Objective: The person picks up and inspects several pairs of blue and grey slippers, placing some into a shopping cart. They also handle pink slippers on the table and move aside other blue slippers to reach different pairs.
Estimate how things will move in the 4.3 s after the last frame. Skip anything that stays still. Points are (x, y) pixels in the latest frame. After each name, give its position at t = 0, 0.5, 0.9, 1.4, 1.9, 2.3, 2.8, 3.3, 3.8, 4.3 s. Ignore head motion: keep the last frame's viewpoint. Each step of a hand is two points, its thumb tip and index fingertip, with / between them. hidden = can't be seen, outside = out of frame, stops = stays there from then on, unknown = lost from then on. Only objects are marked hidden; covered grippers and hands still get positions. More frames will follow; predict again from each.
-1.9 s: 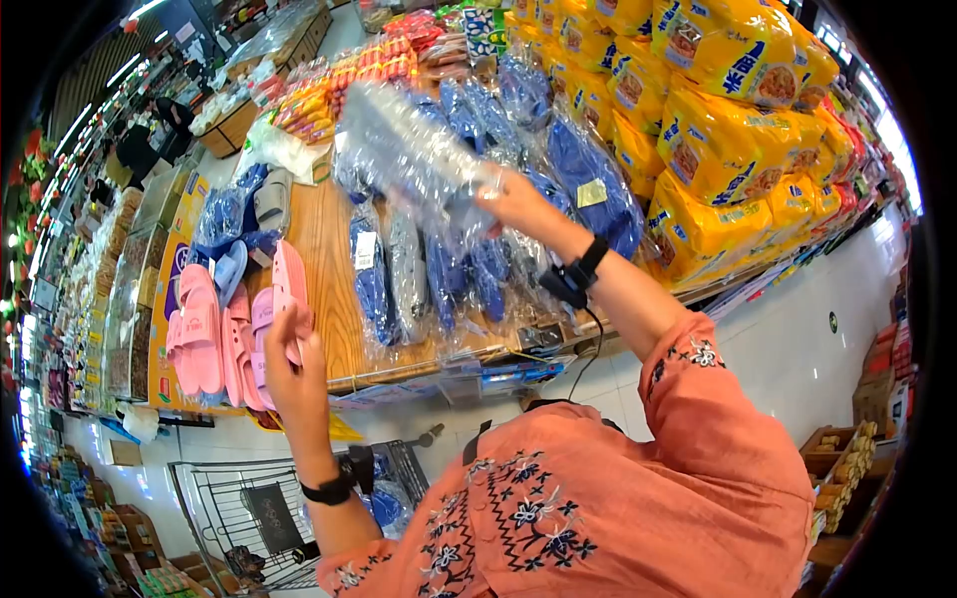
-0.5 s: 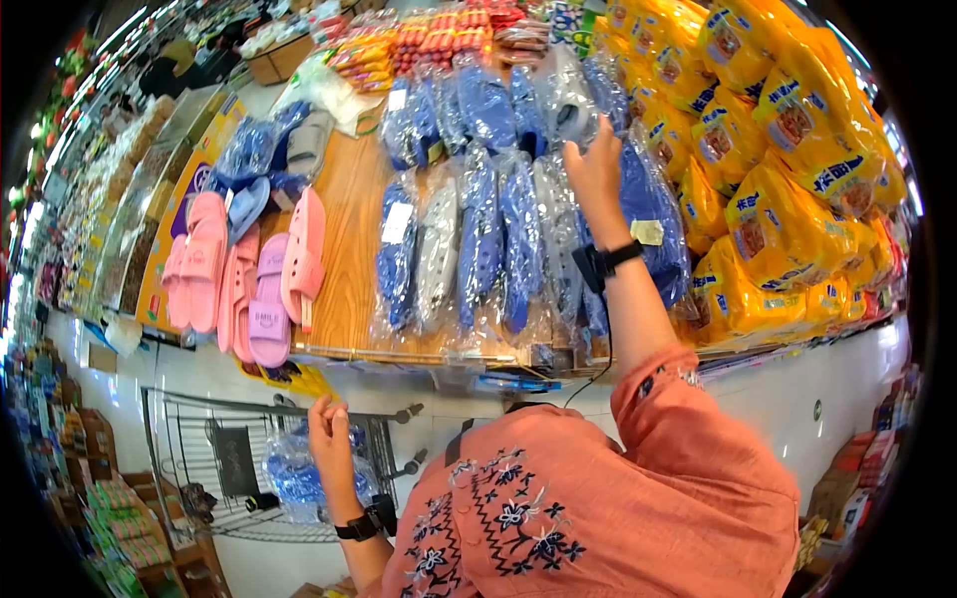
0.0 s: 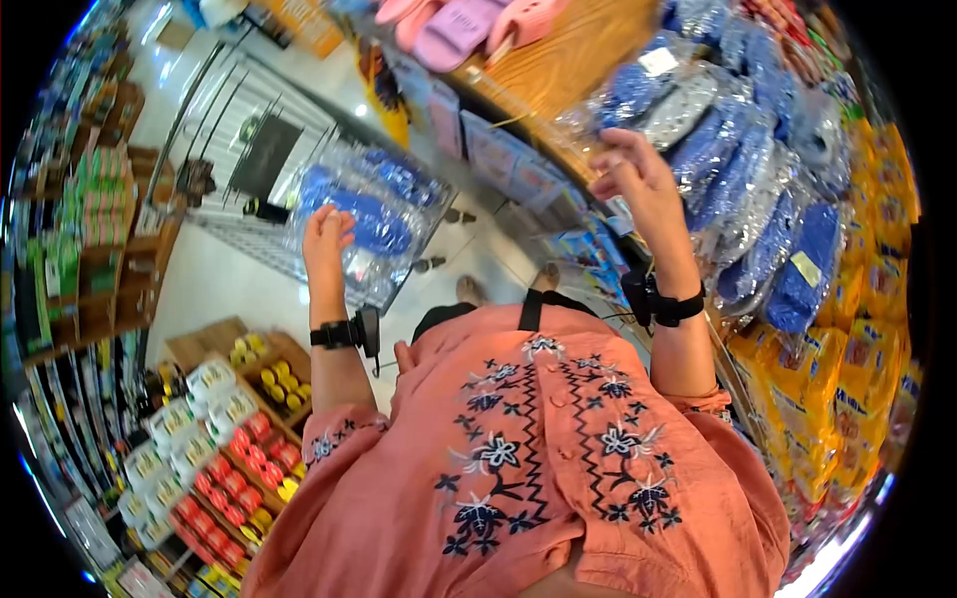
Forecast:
bagged blue SPORT slippers: (356, 214) (356, 214) (353, 201) (346, 200) (329, 209) (354, 217) (362, 204) (324, 219) (317, 236) (327, 220)
left hand: (334, 213)/(334, 206) (344, 236)/(354, 243) (358, 210)/(367, 218) (352, 205)/(363, 206) (328, 241)/(342, 216) (344, 254)/(371, 232) (331, 216)/(372, 194) (338, 230)/(380, 211) (325, 222)/(377, 204) (364, 221)/(392, 197)
right hand: (615, 156)/(604, 136) (460, 236)/(458, 224) (475, 246)/(476, 233) (465, 256)/(467, 244) (416, 199)/(422, 191) (384, 180)/(373, 180) (356, 228)/(375, 175) (325, 299)/(330, 233) (391, 207)/(391, 193) (389, 220)/(395, 194)

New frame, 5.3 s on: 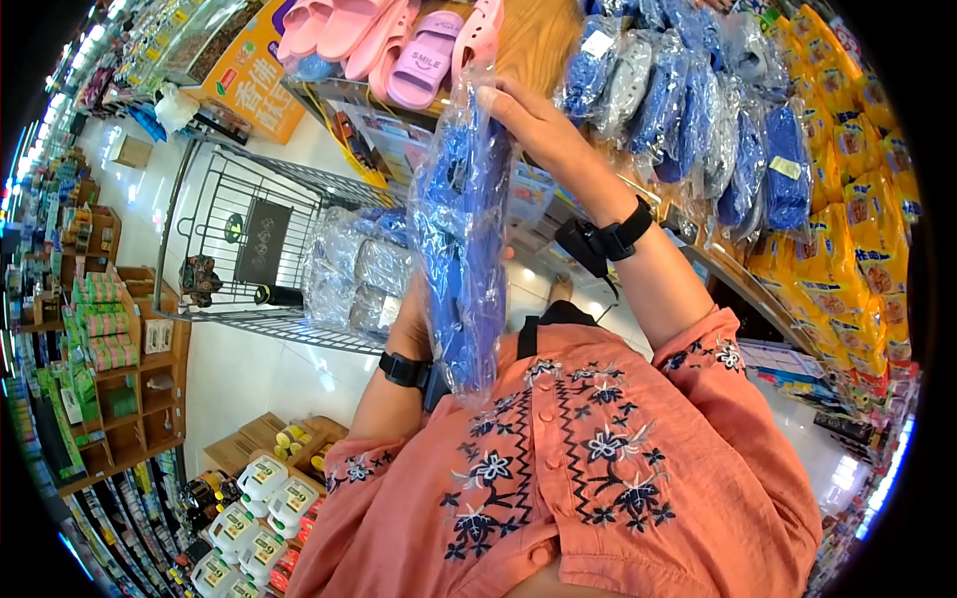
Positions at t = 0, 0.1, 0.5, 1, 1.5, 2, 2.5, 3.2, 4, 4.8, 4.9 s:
bagged blue SPORT slippers: (464, 232) (465, 237) (472, 253) (474, 260) (500, 226) (509, 236) (503, 244) (519, 245) (513, 259) (518, 265) (517, 267)
left hand: (460, 246)/(490, 235) (464, 244)/(491, 234) (449, 241)/(488, 243) (451, 235)/(488, 239) (430, 194)/(468, 180) (438, 191)/(466, 182) (474, 193)/(458, 166) (481, 221)/(482, 216) (463, 223)/(468, 229) (495, 230)/(490, 233) (505, 235)/(499, 239)
right hand: (485, 97)/(469, 92) (491, 102)/(477, 100) (509, 119)/(484, 115) (523, 132)/(493, 133) (555, 114)/(524, 94) (554, 106)/(526, 97) (547, 127)/(520, 124) (593, 105)/(567, 106) (561, 129)/(526, 121) (573, 135)/(539, 135) (570, 134)/(536, 134)

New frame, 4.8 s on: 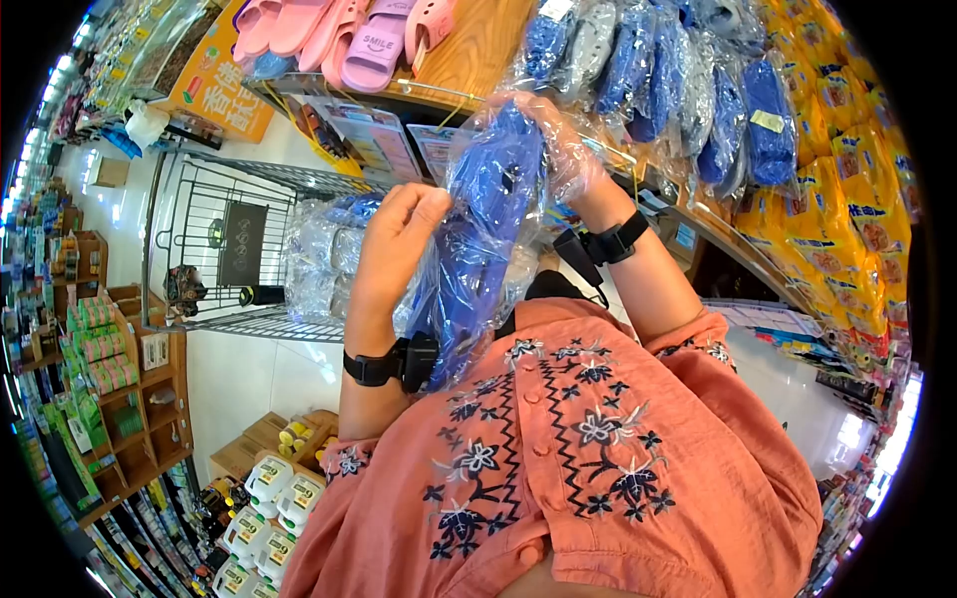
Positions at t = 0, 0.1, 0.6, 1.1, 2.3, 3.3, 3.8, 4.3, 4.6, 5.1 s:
bagged blue SPORT slippers: (478, 239) (477, 241) (464, 246) (465, 260) (495, 219) (543, 180) (527, 169) (522, 179) (512, 176) (514, 139)
left hand: (449, 205)/(447, 209) (460, 209)/(456, 215) (416, 191)/(419, 197) (363, 222)/(384, 214) (409, 253)/(439, 262) (510, 203)/(511, 195) (504, 209)/(486, 186) (486, 227)/(477, 200) (476, 224)/(470, 196) (472, 188)/(477, 172)
right hand: (524, 97)/(489, 102) (520, 97)/(487, 102) (501, 104)/(473, 107) (509, 130)/(479, 136) (579, 105)/(542, 104) (613, 67)/(570, 68) (564, 111)/(604, 68) (601, 69)/(603, 89) (621, 73)/(615, 84) (577, 100)/(578, 78)

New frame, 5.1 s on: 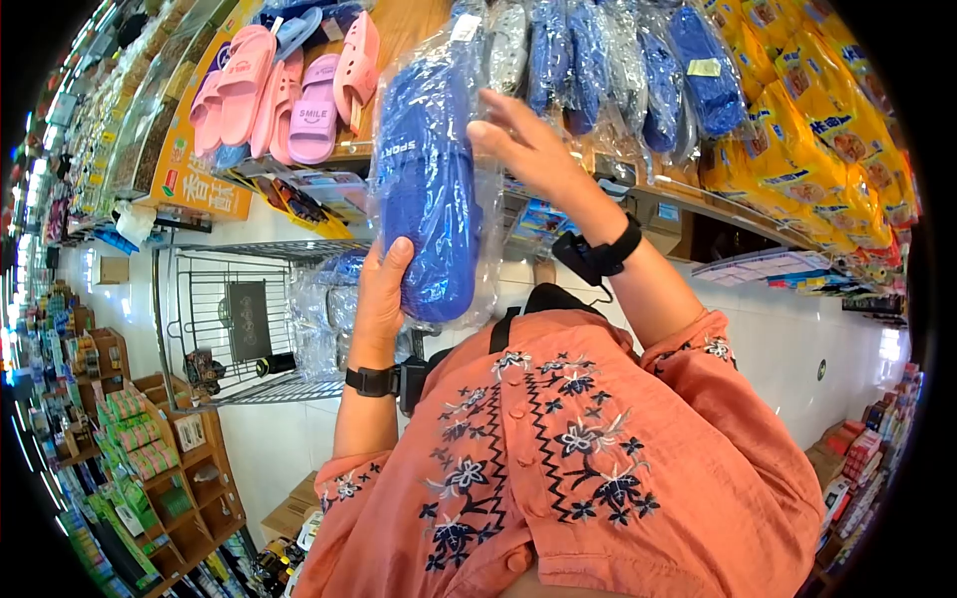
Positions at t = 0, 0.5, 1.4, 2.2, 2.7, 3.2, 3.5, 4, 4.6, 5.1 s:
bagged blue SPORT slippers: (429, 182) (465, 157) (454, 121) outside outside outside stops
bagged grey slippers with bear logo: (335, 308) (335, 308) (335, 308) (335, 308) (335, 308) (335, 308) (335, 308) (357, 307) (352, 299) (347, 292)
left hand: (404, 238)/(415, 218) (429, 191)/(377, 168) (422, 100)/(455, 95) outside (451, 98)/(433, 99) (369, 200)/(370, 204) (358, 299)/(358, 305) (348, 309)/(355, 330) (334, 307)/(347, 318) (329, 302)/(340, 316)
right hand: (474, 127)/(480, 100) (480, 111)/(468, 105) (505, 132)/(503, 109) outside outside outside (405, 115)/(402, 125) (396, 178)/(401, 187) (397, 188)/(401, 197) (396, 189)/(403, 199)

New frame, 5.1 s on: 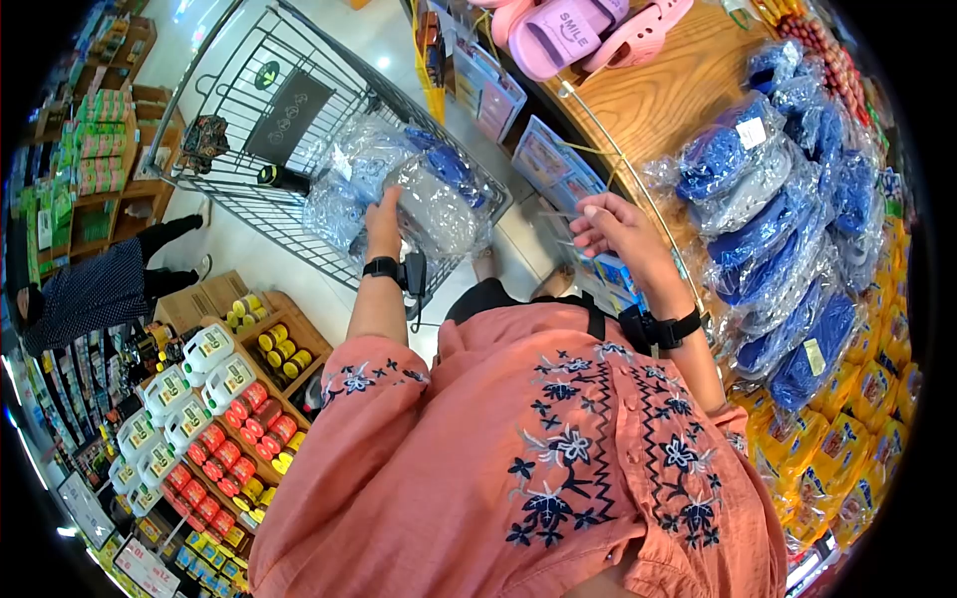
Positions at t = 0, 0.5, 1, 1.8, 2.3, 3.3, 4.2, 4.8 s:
bagged grey slippers with bear logo: (419, 191) (394, 163) (609, 178) (685, 236) (730, 224) (808, 339) (827, 339) (821, 318)
left hand: (395, 188)/(389, 200) (374, 184)/(369, 167) (587, 193)/(570, 150) (735, 115)/(737, 123) (733, 190)/(710, 146) (826, 345)/(817, 294) (844, 331)/(827, 336) (841, 316)/(826, 322)
right hand: (591, 208)/(578, 210) (575, 187)/(559, 180) (671, 245)/(631, 169) (713, 315)/(687, 238) (753, 289)/(737, 238) (814, 386)/(825, 364) (808, 426)/(823, 422) (808, 401)/(820, 403)

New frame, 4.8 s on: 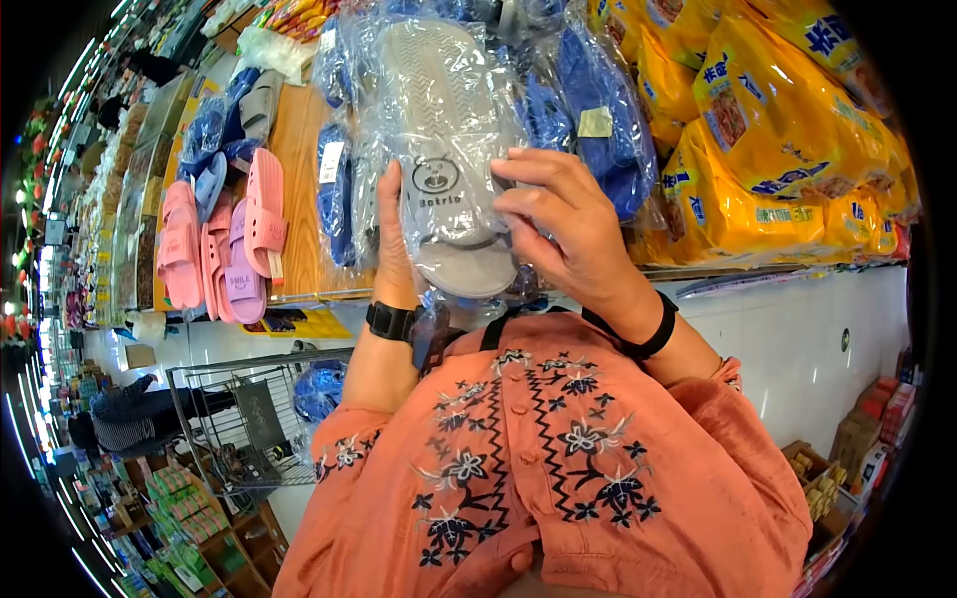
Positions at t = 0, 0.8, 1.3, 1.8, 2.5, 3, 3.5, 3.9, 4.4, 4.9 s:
bagged grey slippers with bear logo: (443, 157) (448, 153) (462, 147) (521, 117) (569, 108) (557, 115) stops
left hand: (382, 160)/(453, 146) (393, 160)/(463, 142) (406, 149)/(485, 139) (478, 94)/(542, 105) (614, 129)/(567, 87) (533, 172)/(500, 133) (313, 380)/(315, 381) (331, 450)/(337, 457) (335, 431)/(351, 439) (325, 437)/(337, 440)
right hand: (516, 223)/(509, 204) (489, 252)/(469, 217) (492, 284)/(479, 259) (525, 242)/(529, 177) (596, 212)/(615, 150) (554, 234)/(539, 177) (359, 333)/(352, 319) (327, 376)/(322, 367) stops

